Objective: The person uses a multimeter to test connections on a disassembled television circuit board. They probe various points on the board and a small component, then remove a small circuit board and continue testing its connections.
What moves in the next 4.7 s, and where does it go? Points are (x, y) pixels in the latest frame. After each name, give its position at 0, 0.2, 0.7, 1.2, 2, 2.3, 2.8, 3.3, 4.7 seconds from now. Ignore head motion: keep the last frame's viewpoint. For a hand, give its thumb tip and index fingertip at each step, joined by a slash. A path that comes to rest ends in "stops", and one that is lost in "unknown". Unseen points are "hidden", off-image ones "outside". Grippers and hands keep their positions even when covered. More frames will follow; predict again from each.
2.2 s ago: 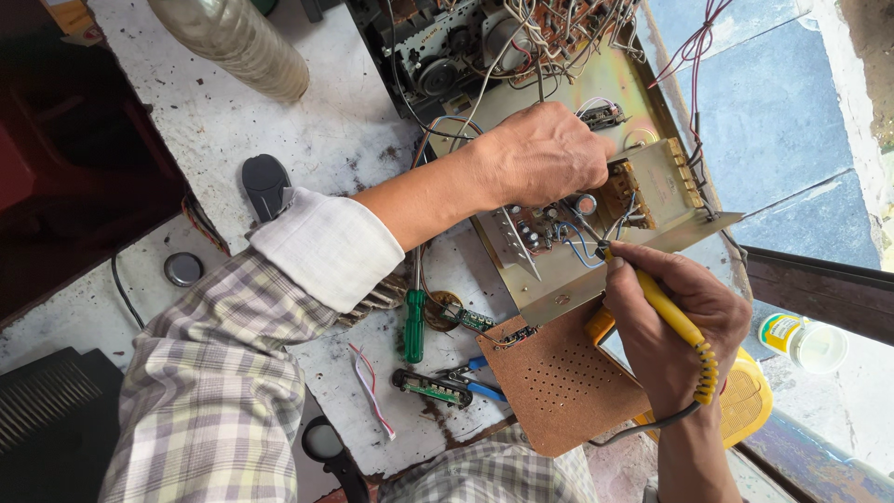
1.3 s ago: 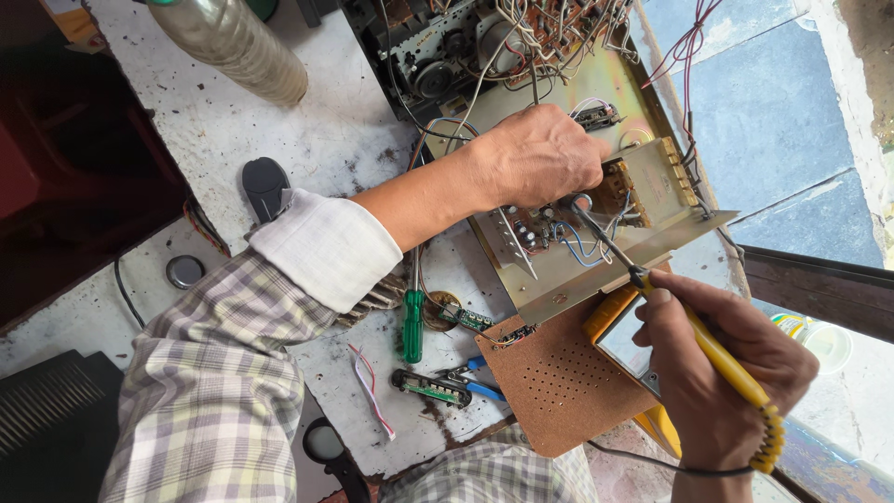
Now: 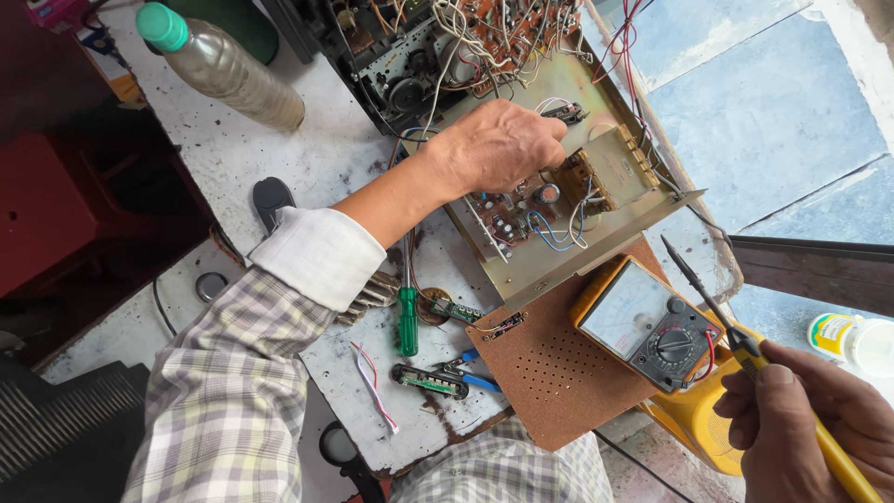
yellow soldering iron: (768, 380) (768, 382) (777, 383) (760, 379) (408, 344) (410, 349) (409, 365) stops
left hand: (542, 175)/(537, 164) (536, 161)/(538, 157) (535, 146)/(560, 156) (548, 196)/(564, 199) (537, 180)/(558, 178) (532, 179)/(554, 177) (539, 164)/(542, 137) (528, 168)/(518, 146) (524, 191)/(510, 188)
right hand: (784, 368)/(776, 354) (790, 369)/(778, 359) (817, 378)/(800, 370) (814, 400)/(800, 384) (427, 406)/(394, 367) (434, 411)/(397, 372) (594, 259)/(584, 245) (548, 178)/(537, 168) (529, 176)/(523, 174)

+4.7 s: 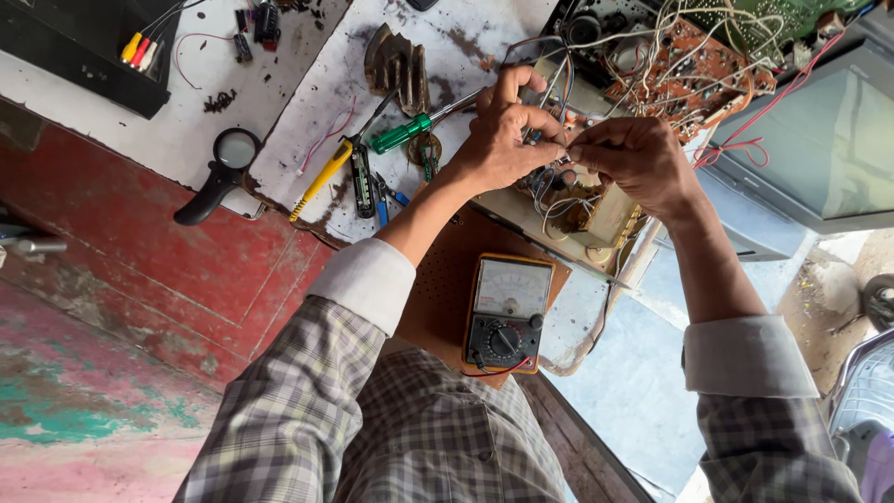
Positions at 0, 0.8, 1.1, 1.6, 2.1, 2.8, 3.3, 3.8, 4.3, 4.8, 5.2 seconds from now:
small green circuit board with black faceplate: (639, 172) (639, 172) (639, 172) (639, 172) (639, 172) (655, 174) (661, 174) (673, 187) stops
left hand: (560, 160)/(558, 146) (560, 123)/(572, 125) (571, 102)/(560, 112) (580, 113)/(598, 119) (581, 168)/(602, 154) (581, 160)/(590, 161) (585, 167)/(593, 166) (590, 165)/(576, 184) (590, 177)/(597, 173) stops
right hand: (578, 151)/(575, 149) (565, 163)/(567, 159) (578, 155)/(579, 152) (590, 155)/(594, 147) (697, 181)/(702, 166) (657, 200)/(666, 183) (684, 186)/(682, 186) (712, 190)/(693, 201) stops

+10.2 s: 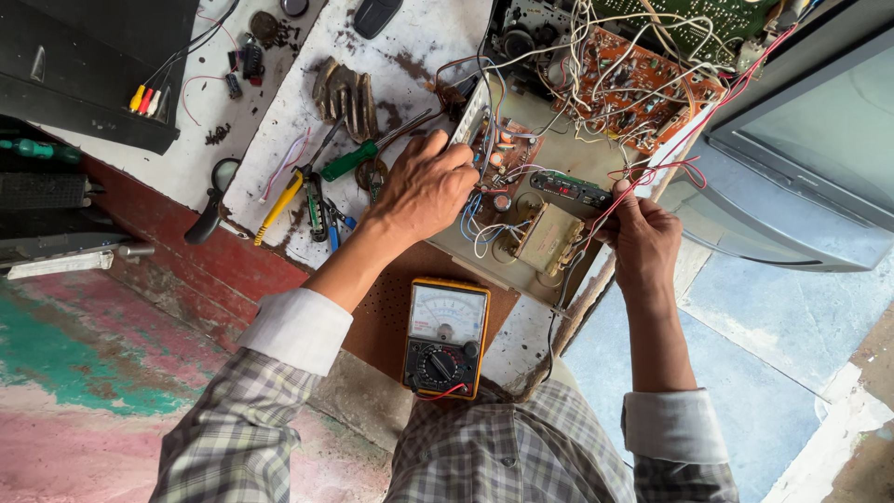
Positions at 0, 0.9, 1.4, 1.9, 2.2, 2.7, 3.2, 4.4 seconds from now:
small green circuit board with black faceplate: (571, 189) (571, 190) (568, 187) (565, 184) (565, 183) (598, 194) (573, 134) (488, 163)
left hand: (470, 181)/(464, 185) (462, 178)/(464, 174) (412, 130)/(432, 110) (408, 113)/(422, 103) (418, 122)/(433, 116) (577, 168)/(593, 169) (555, 148)/(604, 112) (513, 123)/(514, 115)
right hand: (627, 186)/(606, 202) (625, 186)/(606, 202) (619, 182)/(605, 200) (612, 191)/(601, 199) (620, 186)/(606, 200) (625, 183)/(610, 199) (664, 232)/(651, 235) (296, 233)/(306, 226)

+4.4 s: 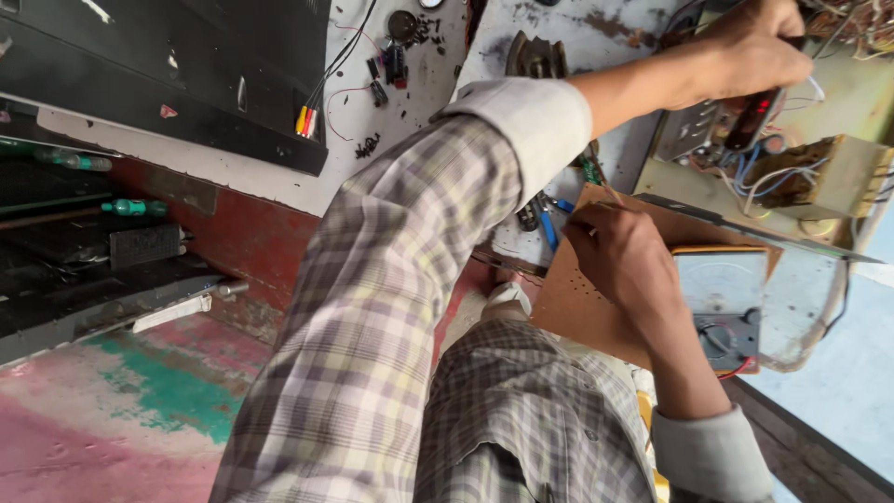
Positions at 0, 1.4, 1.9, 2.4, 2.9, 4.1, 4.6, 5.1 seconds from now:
small green circuit board with black faceplate: (753, 116) (796, 55) (801, 58) (807, 58) (808, 53) (798, 71) stops
short red and white wire: hidden hidden hidden hidden hidden (464, 150) (558, 39) (544, 76)
left hand: (811, 64)/(796, 57) (816, 73)/(795, 30) (809, 77)/(790, 34) (818, 71)/(789, 58) (817, 82)/(793, 65) (814, 91)/(788, 77) (813, 90)/(781, 80) (820, 94)/(789, 74)
right hand: (566, 226)/(569, 217) (798, 369)/(792, 353) (683, 348)/(674, 338) (543, 196)/(536, 202) (488, 177)/(501, 198) (460, 161)/(486, 184) (565, 66)/(565, 60) (540, 100)/(549, 102)

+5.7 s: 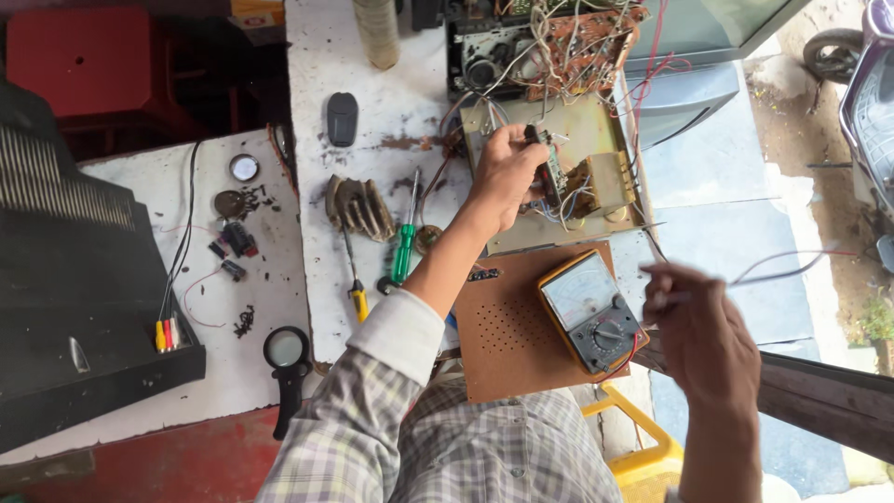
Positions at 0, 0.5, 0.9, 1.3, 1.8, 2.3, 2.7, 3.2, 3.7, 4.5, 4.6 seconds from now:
small green circuit board with black faceplate: (546, 162) (531, 152) (526, 148) (532, 147) (534, 147) (533, 146) (529, 151) (552, 139) (564, 120) stops
short red and white wire: (768, 268) (652, 201) (629, 180) (611, 171) (585, 172) (585, 185) (597, 140) (589, 116) hidden hidden hidden
left hand: (546, 149)/(535, 132) (535, 149)/(519, 114) (536, 164)/(528, 130) (542, 165)/(533, 126) (546, 166)/(537, 128) (548, 167)/(546, 146) (545, 159)/(529, 142) (550, 132)/(538, 140) (544, 119)/(546, 130) stops
right hand: (699, 281)/(644, 277) (599, 192)/(595, 179) (576, 174)/(574, 164) (565, 166)/(561, 160) (567, 166)/(565, 158) (569, 166)/(559, 157) (591, 142)/(587, 133) (590, 162)/(595, 143) (616, 120)/(596, 121) stops

